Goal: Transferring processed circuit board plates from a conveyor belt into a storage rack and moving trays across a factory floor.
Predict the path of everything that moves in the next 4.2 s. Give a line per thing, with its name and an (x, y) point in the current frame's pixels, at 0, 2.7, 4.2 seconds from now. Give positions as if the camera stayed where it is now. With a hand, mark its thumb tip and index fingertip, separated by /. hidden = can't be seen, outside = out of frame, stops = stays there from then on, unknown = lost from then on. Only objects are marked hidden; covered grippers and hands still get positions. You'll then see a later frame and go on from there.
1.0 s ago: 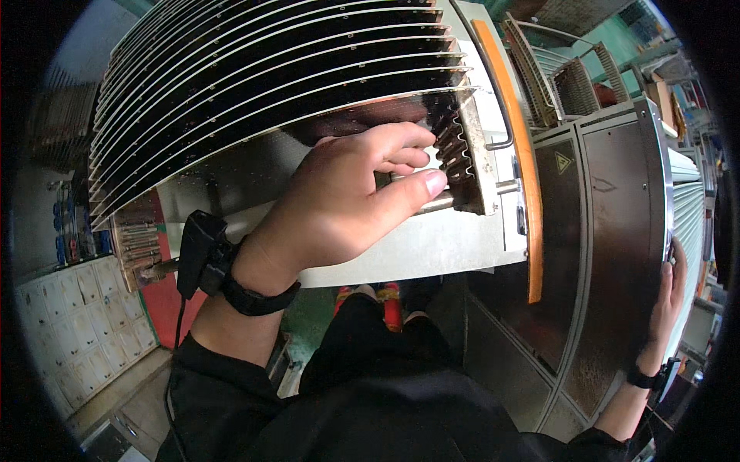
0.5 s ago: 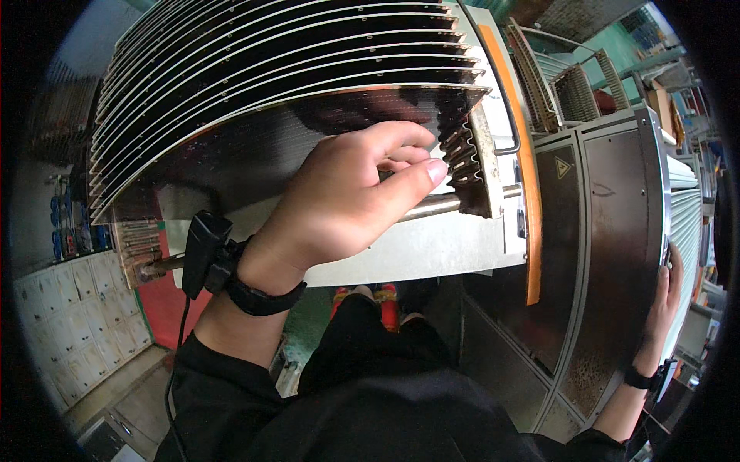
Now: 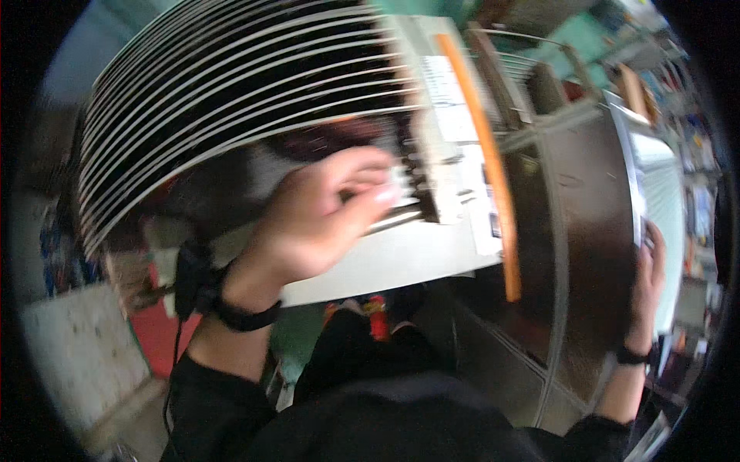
left hand: (378, 193)/(379, 169) (687, 314)/(687, 286) (35, 301)/(34, 288)

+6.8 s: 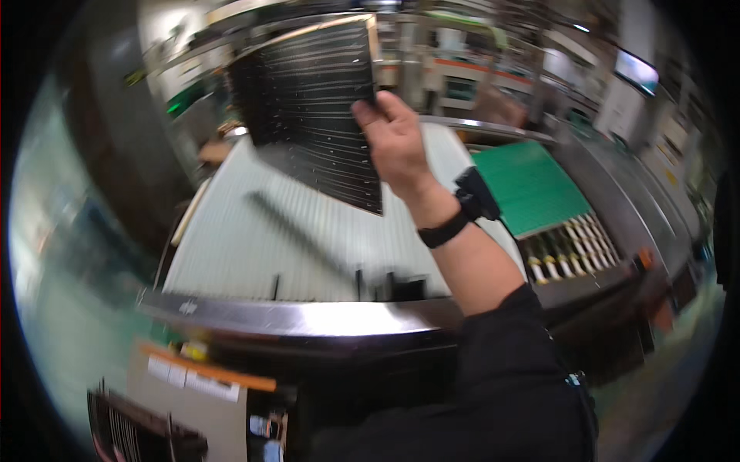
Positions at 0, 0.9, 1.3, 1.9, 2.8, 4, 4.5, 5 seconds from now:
green circuit board panel: (530, 187) (530, 187) (530, 187) (530, 187) (530, 187) (530, 187) (360, 125) (110, 109)

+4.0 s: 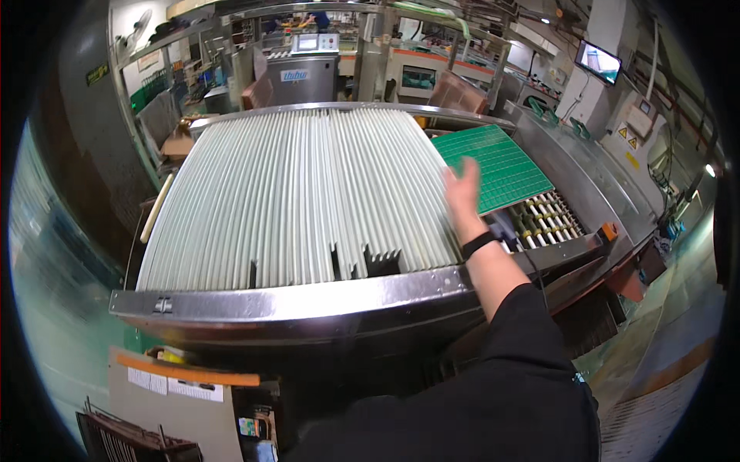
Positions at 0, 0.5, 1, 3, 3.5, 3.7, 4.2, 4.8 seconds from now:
green circuit board panel: (495, 167) (326, 179) (77, 238) hidden hidden hidden hidden hidden

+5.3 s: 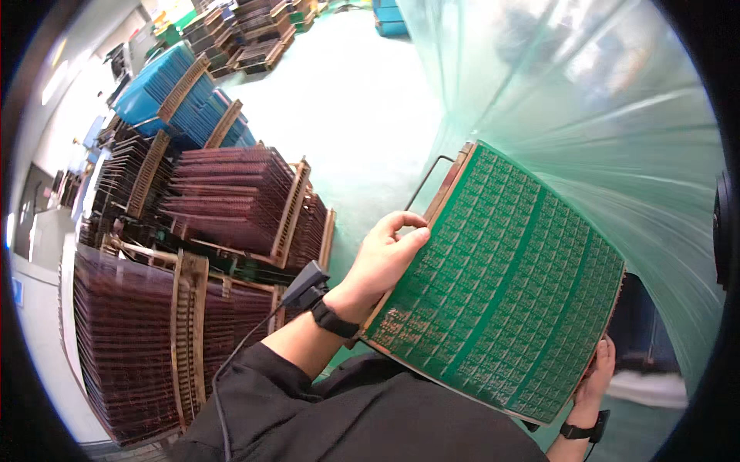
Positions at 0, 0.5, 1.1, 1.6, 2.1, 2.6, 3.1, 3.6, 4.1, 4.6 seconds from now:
green circuit board panel: (509, 283) (511, 269) (486, 297) (471, 288) (463, 288) (416, 262) (377, 262) (378, 251) (391, 265) (608, 254)
metal rack of black boards: (499, 286) (504, 273) (500, 310) (493, 302) (494, 309) (426, 264) (384, 257) (387, 247) (412, 247) (412, 247)
clear plastic strip curtain: (578, 115) (571, 97) (653, 392) (653, 392) (653, 392) (653, 392) (653, 392) (653, 392) (653, 392) hidden
left hand: (423, 234)/(424, 229) (448, 222)/(443, 212) (408, 309)/(405, 299) (412, 331)/(407, 323) (420, 354)/(402, 342) (350, 259)/(348, 257) (315, 225)/(317, 229) (324, 205)/(322, 212) (353, 248)/(347, 238) (517, 275)/(509, 268)
right hand: (607, 340)/(603, 332) (609, 319)/(602, 312) (599, 307)/(593, 300) (575, 267)/(569, 263) (576, 268)/(573, 250) (496, 263)/(495, 260) (447, 279)/(446, 283) (439, 263)/(442, 267) (450, 268)/(450, 268) (632, 273)/(630, 269)

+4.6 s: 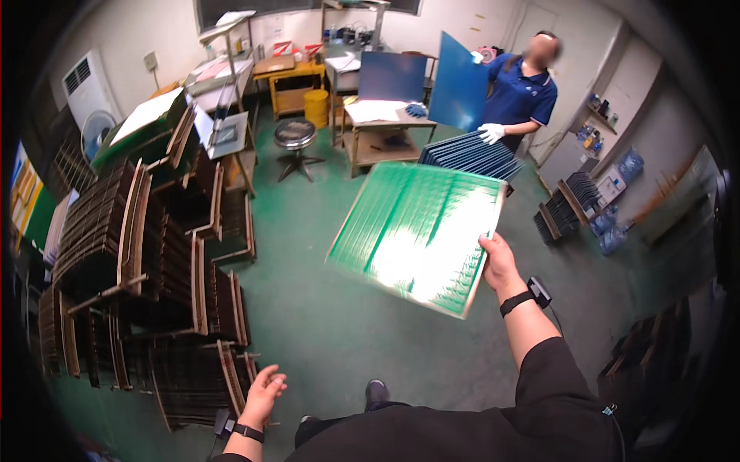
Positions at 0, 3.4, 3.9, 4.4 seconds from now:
green circuit board panel: (419, 237) (471, 73) stops
left hand: (277, 380)/(274, 368) (553, 137)/(549, 137) (531, 77)/(529, 76) (492, 54)/(488, 52)

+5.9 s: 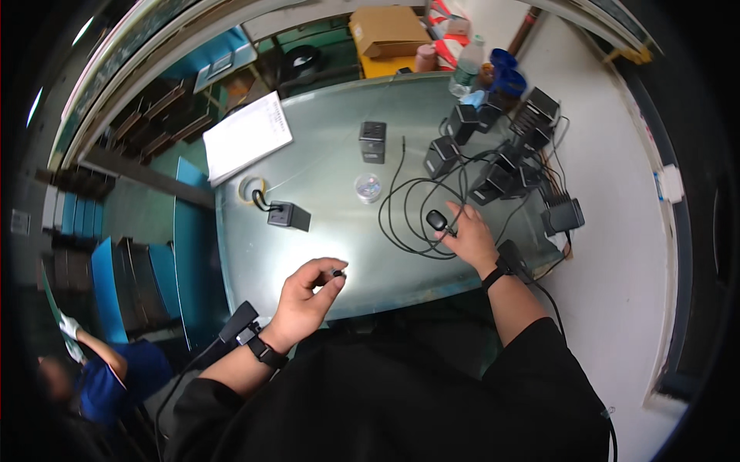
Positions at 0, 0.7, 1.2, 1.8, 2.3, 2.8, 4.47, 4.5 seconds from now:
small black earbud: (339, 274) (344, 266) (410, 266) hidden hidden (452, 257) (428, 205) (427, 205)
black earbud charging case: (437, 219) (448, 229) (488, 243) (459, 260) (473, 257) (481, 248) (444, 201) (444, 200)
black charging cable: (509, 219) (503, 224) (512, 231) (529, 247) (540, 246) (542, 229) (497, 245) (494, 245)
left hand: (342, 283)/(342, 267) (347, 275)/(341, 263) (411, 272)/(413, 262) (439, 266)/(440, 257) (451, 268)/(451, 251) (457, 271)/(460, 250) (429, 208)/(434, 204) (428, 209)/(433, 204)
right hand: (440, 232)/(450, 205) (444, 234)/(446, 225) (481, 248)/(488, 233) (452, 270)/(456, 243) (468, 271)/(468, 245) (496, 246)/(501, 230) (491, 246)/(489, 241) (492, 248)/(489, 244)

